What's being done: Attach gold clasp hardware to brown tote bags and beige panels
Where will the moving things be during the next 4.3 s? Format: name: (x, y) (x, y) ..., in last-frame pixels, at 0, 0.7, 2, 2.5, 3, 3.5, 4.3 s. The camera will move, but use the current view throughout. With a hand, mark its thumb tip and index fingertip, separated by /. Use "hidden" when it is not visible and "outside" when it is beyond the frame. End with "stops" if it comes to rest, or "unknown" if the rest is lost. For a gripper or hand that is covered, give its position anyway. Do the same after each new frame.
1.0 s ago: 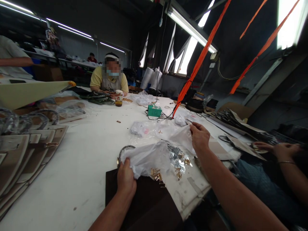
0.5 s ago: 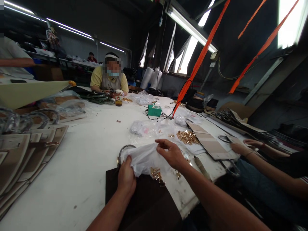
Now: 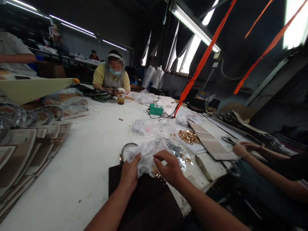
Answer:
white plastic bag: (144, 155) (115, 160) hidden hidden hidden hidden hidden
brown tote bag panel with beige backing: (143, 203) (143, 203) (143, 203) (143, 203) (139, 207) (142, 206) (138, 210)
gold clasp fitting: hidden hidden hidden hidden hidden (166, 168) (143, 168)
left hand: (142, 154)/(139, 150) (105, 168)/(99, 157) unknown
right hand: (153, 163)/(150, 161) (160, 161)/(159, 158) (153, 193)/(152, 187) (153, 187)/(150, 188) (168, 178)/(165, 176) (168, 170)/(166, 169) (145, 168)/(141, 166)

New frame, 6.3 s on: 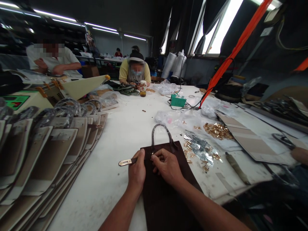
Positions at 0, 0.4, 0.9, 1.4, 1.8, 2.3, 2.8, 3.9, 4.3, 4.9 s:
brown tote bag panel with beige backing: (166, 192) (167, 192) (168, 192) (166, 185) (167, 185) (168, 181) (167, 177) (166, 180) (166, 183) (167, 179)
left hand: (142, 150)/(146, 156) (143, 150)/(147, 157) (145, 151)/(148, 160) (141, 147)/(142, 148) (141, 148)/(139, 146) (168, 147)/(171, 142) (180, 144)/(180, 142) (167, 147)/(162, 147) (167, 147)/(163, 148) (165, 145)/(162, 144)
right hand: (152, 155)/(154, 160) (150, 156)/(152, 161) (150, 155)/(151, 159) (172, 157)/(171, 155) (189, 159)/(188, 162) (180, 154)/(177, 150) (173, 154)/(170, 149) (177, 146)/(175, 146) (174, 149)/(172, 148) (178, 159)/(175, 151)

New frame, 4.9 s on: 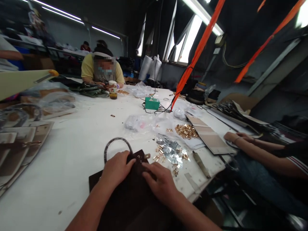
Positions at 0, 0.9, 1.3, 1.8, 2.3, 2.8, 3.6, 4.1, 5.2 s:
brown tote bag panel with beige backing: (132, 202) (135, 216) (135, 217) (137, 206) stops
gold clasp fitting: hidden (176, 173) (150, 182) (136, 163) (138, 162) (137, 162) (135, 162) (133, 164) hidden
left hand: (133, 158)/(130, 157) (110, 179)/(97, 168) (111, 176)/(101, 168) (120, 166)/(123, 165) (117, 167)/(121, 167) (117, 167)/(122, 166) (117, 168)/(120, 168) stops
right hand: (146, 173)/(142, 164) (176, 176)/(174, 171) (153, 186)/(150, 185) (138, 165)/(135, 157) (141, 162)/(133, 159) (140, 161)/(135, 162) (139, 165)/(134, 165) (135, 168)/(132, 166) (133, 167)/(132, 167)

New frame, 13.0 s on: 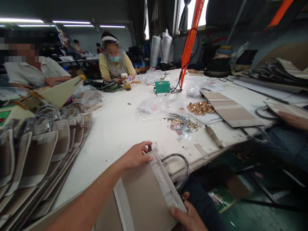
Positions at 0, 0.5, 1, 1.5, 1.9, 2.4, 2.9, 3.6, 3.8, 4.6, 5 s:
brown tote bag panel with beige backing: (135, 202) (135, 210) (120, 217) (96, 230) (100, 227) (116, 198) (116, 197) (109, 212) (110, 209) (107, 215) outside
left hand: (152, 159)/(152, 145) (154, 165)/(155, 152) (155, 167)/(156, 154) (150, 183)/(150, 169) (156, 188)/(151, 168) (156, 185)/(151, 167) (155, 185)/(151, 167) (154, 187)/(152, 169) (154, 187)/(152, 169) (153, 187)/(150, 168) (157, 189)/(151, 168)

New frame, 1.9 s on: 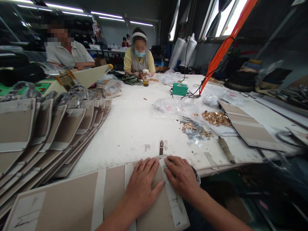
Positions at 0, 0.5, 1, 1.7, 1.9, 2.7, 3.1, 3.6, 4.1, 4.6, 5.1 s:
brown tote bag panel with beige backing: (110, 199) (125, 179) (125, 178) (118, 189) (120, 187) (115, 191) (109, 205) (105, 214) (106, 214) (109, 202) (114, 191)
small silver backing plate: hidden hidden hidden hidden hidden (189, 134) (192, 136) (169, 186) stops
right hand: (167, 168)/(163, 160) (165, 167)/(162, 160) (163, 169)/(162, 163) (165, 168)/(162, 162) (164, 168)/(162, 163) (191, 136)/(189, 136) (194, 138)/(192, 136) (173, 184)/(174, 188) (171, 187)/(170, 185) (171, 187)/(167, 179) (190, 144)/(188, 143)

